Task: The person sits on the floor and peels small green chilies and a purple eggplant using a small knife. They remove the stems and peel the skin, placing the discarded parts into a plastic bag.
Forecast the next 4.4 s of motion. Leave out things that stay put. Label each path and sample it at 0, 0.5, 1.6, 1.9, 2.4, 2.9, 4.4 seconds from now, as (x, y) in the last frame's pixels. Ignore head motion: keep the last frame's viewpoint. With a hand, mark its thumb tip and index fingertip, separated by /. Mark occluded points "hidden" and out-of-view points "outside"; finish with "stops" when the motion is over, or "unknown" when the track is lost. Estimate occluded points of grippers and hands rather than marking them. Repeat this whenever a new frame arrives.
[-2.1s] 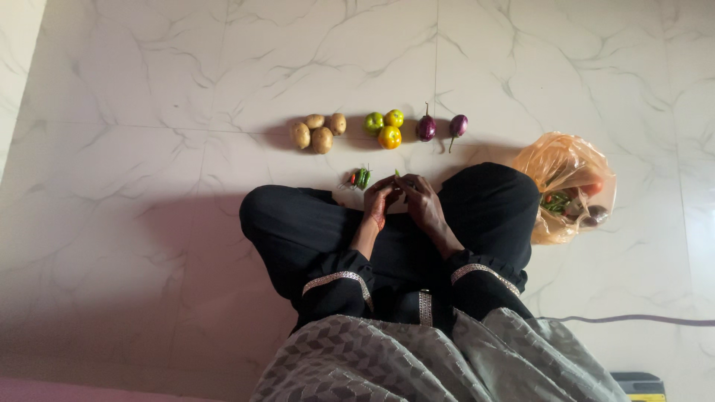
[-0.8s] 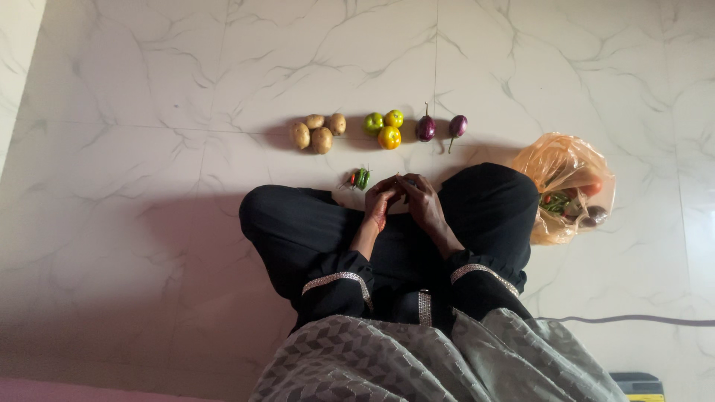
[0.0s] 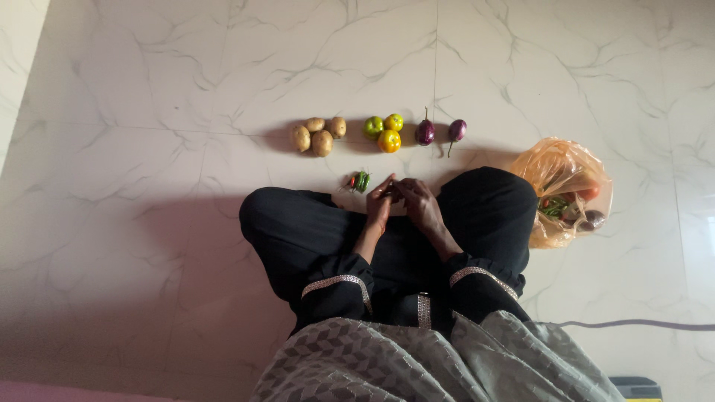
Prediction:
left hand: (395, 192)/(392, 175) (398, 195)/(400, 181) (394, 188)/(398, 181) (399, 190)/(401, 181) (397, 186)/(399, 180) (402, 193)/(404, 185) (389, 185)/(384, 176)

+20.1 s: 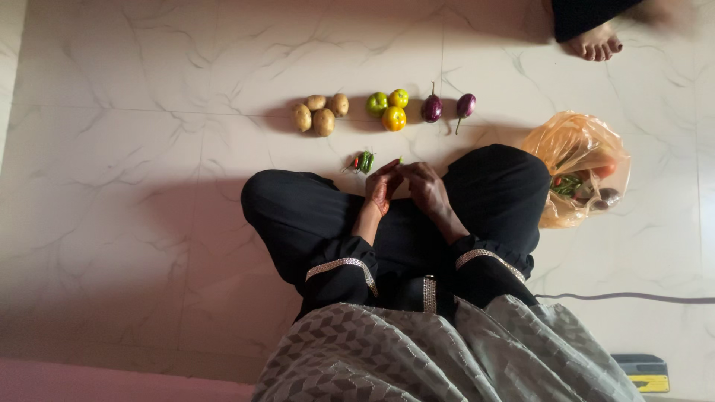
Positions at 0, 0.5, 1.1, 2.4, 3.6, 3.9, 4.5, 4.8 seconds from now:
left hand: (396, 169)/(398, 161) (394, 169)/(395, 160) (407, 181)/(412, 172) (401, 175)/(402, 160) (397, 168)/(398, 160) stops

